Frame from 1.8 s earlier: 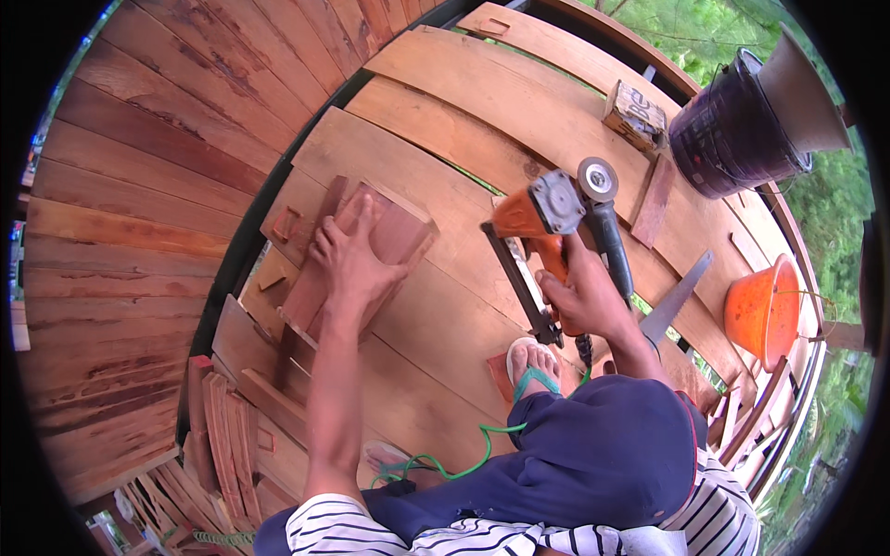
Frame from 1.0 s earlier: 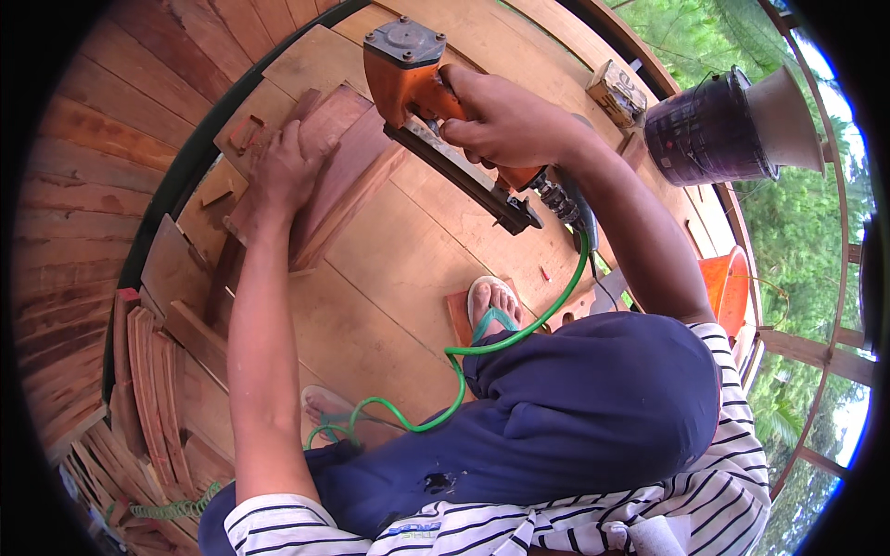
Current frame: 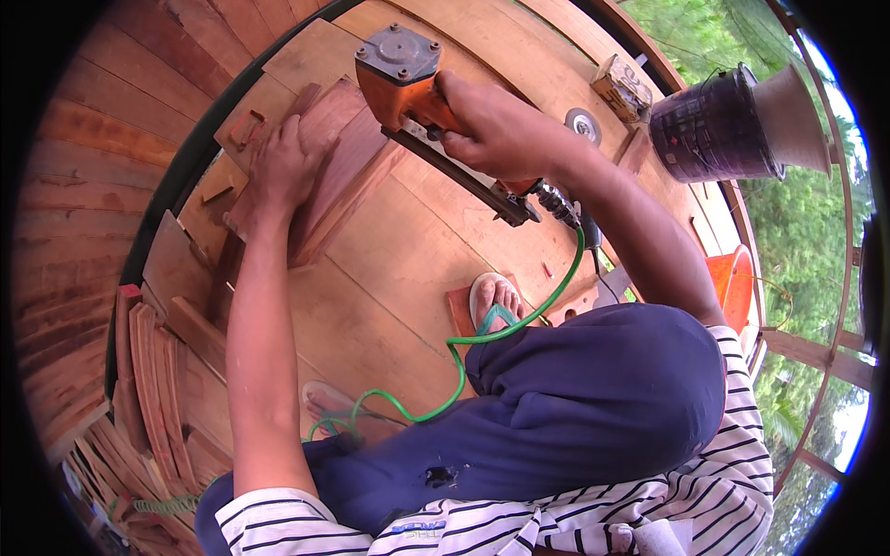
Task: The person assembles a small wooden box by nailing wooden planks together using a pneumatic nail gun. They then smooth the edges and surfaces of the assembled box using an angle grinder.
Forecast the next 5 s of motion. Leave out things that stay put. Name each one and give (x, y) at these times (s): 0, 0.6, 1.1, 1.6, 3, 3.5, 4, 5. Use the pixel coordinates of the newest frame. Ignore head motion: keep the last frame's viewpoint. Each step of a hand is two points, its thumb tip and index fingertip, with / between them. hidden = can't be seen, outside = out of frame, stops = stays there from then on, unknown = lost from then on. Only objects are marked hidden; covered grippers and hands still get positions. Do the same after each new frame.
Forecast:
wooden box: (323, 172) (315, 176) (310, 179) (316, 181) (312, 176) (315, 181) (343, 154) (345, 159)
orange pneumatic nail gun: (431, 118) (403, 147) (394, 150) (392, 151) (336, 202) (337, 194) (317, 225) (314, 229)
green coiled air hose: (459, 364) (437, 388) (434, 391) (434, 390) (408, 404) (398, 410) (394, 412) (390, 412)
left hand: (333, 135)/(293, 117) (321, 168)/(287, 124) (326, 168)/(291, 120) (326, 168)/(288, 123) (315, 170)/(301, 126) (317, 171)/(299, 124) (316, 156)/(310, 127) (302, 140)/(311, 127)
right hand: (443, 130)/(445, 98) (413, 164)/(420, 136) (409, 164)/(414, 135) (405, 164)/(408, 132) (362, 215)/(343, 172) (363, 214)/(358, 171) (344, 248)/(337, 210) (345, 253)/(326, 208)

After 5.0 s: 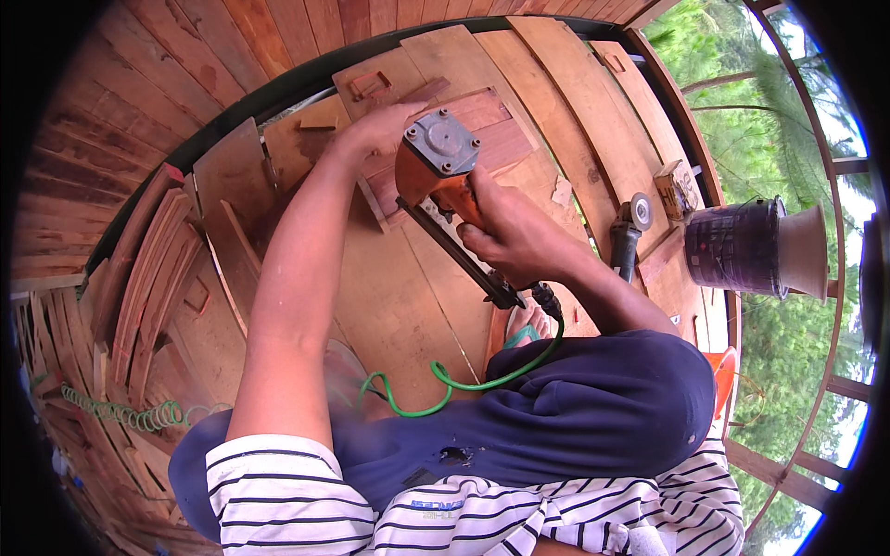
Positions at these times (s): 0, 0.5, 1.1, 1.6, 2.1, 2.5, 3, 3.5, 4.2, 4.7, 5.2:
wooden box: (448, 156) (422, 144) (436, 156) (446, 167) (448, 206) (442, 224) stops
orange pneumatic nail gun: (448, 195) (418, 186) (565, 249) (563, 254) (583, 208) (573, 194) (567, 190) (568, 188) (559, 222) stops
green coiled air hose: (445, 381) (427, 382) (416, 365) (428, 377) (481, 363) (481, 355) (481, 349) (488, 344) (477, 367) (478, 369) (492, 361)
left hand: (421, 121)/(430, 114) (396, 122)/(400, 117) (427, 201)/(437, 111) (429, 168)/(418, 109) (385, 196)/(425, 190) (388, 208)/(425, 206) (390, 208)/(426, 207) (389, 207)/(427, 207) (391, 202)/(429, 204) stops
right hand: (468, 226)/(466, 183) (448, 224)/(446, 180) (569, 250)/(570, 244) (565, 260)/(567, 250) (583, 229)/(584, 205) (576, 214)/(574, 195) (569, 211)/(573, 188) (569, 211)/(569, 189) (561, 252)/(555, 229) (560, 254)/(549, 230) (564, 262)/(553, 237)

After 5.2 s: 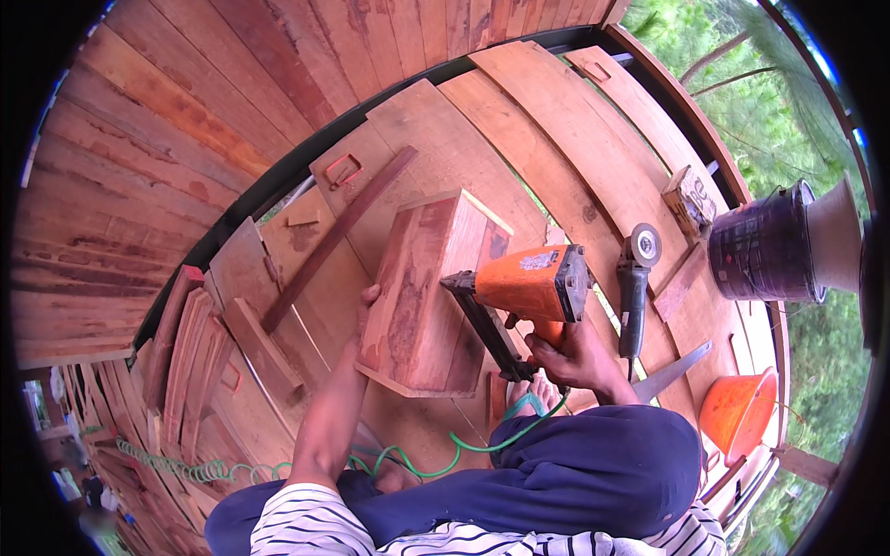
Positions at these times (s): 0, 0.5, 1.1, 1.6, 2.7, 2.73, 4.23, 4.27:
wooden box: (428, 295) (430, 290) (431, 286) (432, 292) (424, 218) (421, 222) (426, 249) (426, 249)
orange pneumatic nail gun: (523, 300) (519, 345) (513, 359) (512, 378) (597, 322) (594, 320) (542, 238) (504, 228)
green coiled air hose: (453, 448) (439, 470) (442, 472) (447, 471) (432, 461) (431, 462) (369, 450) (356, 457)
left hand: (372, 285)/(411, 278) (373, 282)/(413, 274) (376, 279)/(417, 272) (376, 282)/(415, 272) (427, 273)/(421, 187) (427, 277)/(429, 196) (495, 381)/(473, 382) (492, 357)/(476, 376)
right hand: (530, 342)/(518, 316) (533, 387)/(524, 352) (529, 402)/(513, 369) (534, 415)/(518, 389) (601, 342)/(611, 303) (599, 342)/(609, 303) (548, 257)/(547, 231) (527, 241)/(523, 215)

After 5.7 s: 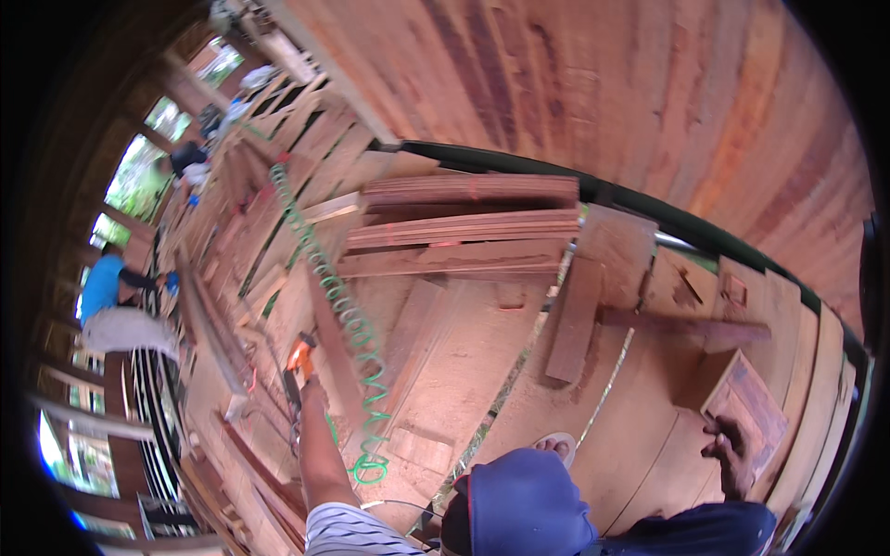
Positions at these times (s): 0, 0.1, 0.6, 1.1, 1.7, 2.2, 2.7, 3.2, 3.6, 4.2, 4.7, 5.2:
angle grinder: (753, 533) (753, 533) (753, 533) (753, 533) (732, 528) (742, 535) (755, 531) (746, 529) (767, 492) (768, 468) (736, 532) (720, 516)
left hand: (311, 369)/(320, 385) (310, 359)/(316, 376) (372, 272)/(360, 278) (693, 421)/(749, 373) (704, 428)/(764, 391) (718, 499)/(757, 446) outside outside (740, 452)/(737, 420) (735, 404)/(744, 362) (714, 448)/(766, 387) (709, 428)/(770, 385)
right hand: (720, 436)/(720, 418) (728, 441)/(727, 422) outside (719, 536)/(735, 535) (710, 542)/(719, 545) (740, 533)/(735, 526) (752, 551)/(754, 522) (748, 551)/(742, 524) (748, 519)/(775, 504) (752, 498)/(774, 483) (726, 537)/(734, 538) (695, 531)/(702, 523)

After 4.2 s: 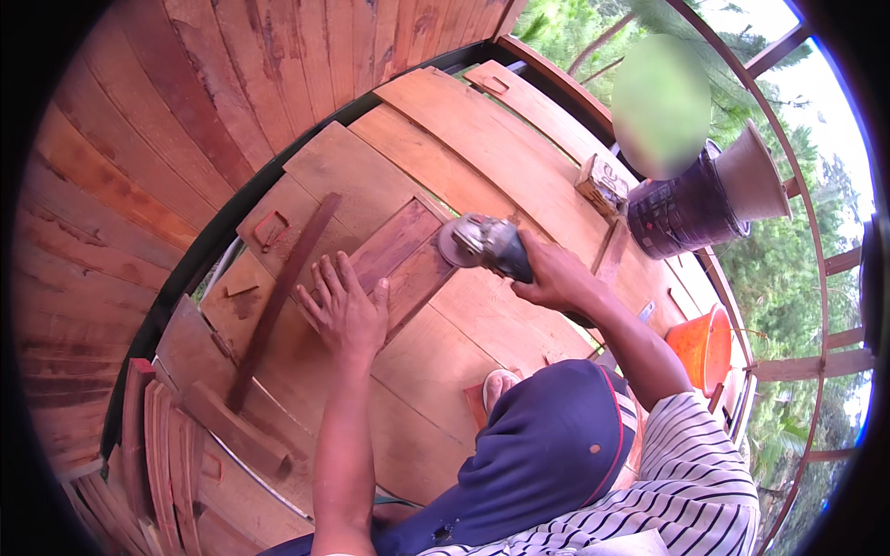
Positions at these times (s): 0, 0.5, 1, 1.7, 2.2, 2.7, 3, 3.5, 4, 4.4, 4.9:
angle grinder: (495, 247) (560, 297) (512, 327) (507, 305) (529, 317) (516, 325) (530, 322) (500, 308) (493, 303) (483, 310) (482, 311)
left hand: (380, 281)/(337, 254) (420, 319)/(382, 232) (388, 325)/(383, 225) (414, 275)/(348, 215) (418, 262)/(353, 204) (396, 325)/(394, 227) (426, 294)/(379, 218) (424, 260)/(371, 222) (415, 258)/(373, 226) stops
right hand: (518, 284)/(522, 242) (554, 318)/(568, 296) (518, 359)/(521, 333) (500, 321)/(510, 307) (519, 334)/(526, 323) (518, 366)/(529, 337) (521, 358)/(539, 340) (492, 325)/(508, 305) (482, 328)/(497, 301) (471, 332)/(485, 307) (473, 334)/(486, 305)

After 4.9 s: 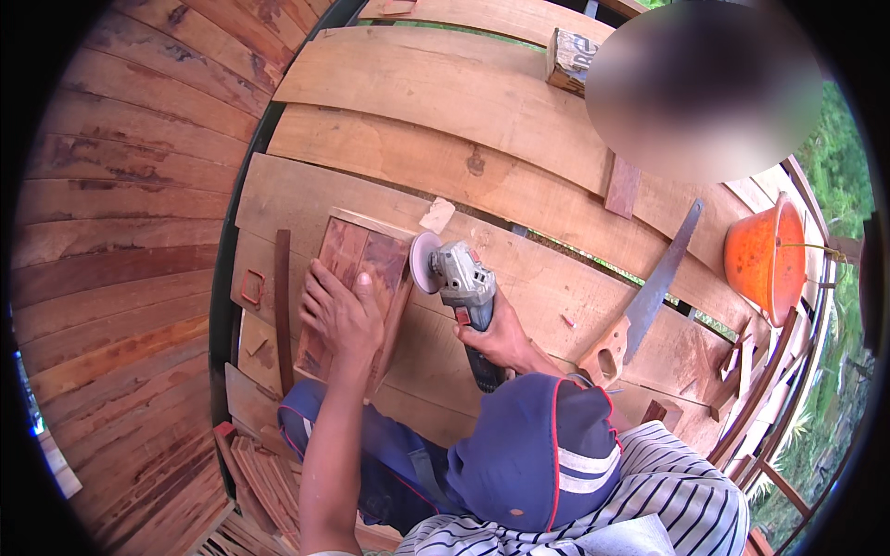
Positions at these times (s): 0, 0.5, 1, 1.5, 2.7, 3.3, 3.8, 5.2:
angle grinder: (464, 295) (472, 282) (474, 283) (474, 283) (468, 280) (495, 282) (431, 267) (420, 289)
right hand: (459, 326)/(475, 278) (466, 314)/(482, 268) (469, 313)/(490, 273) (473, 312)/(490, 268) (461, 309)/(474, 270) (488, 309)/(508, 270) (435, 304)/(454, 261) (439, 333)/(450, 282)

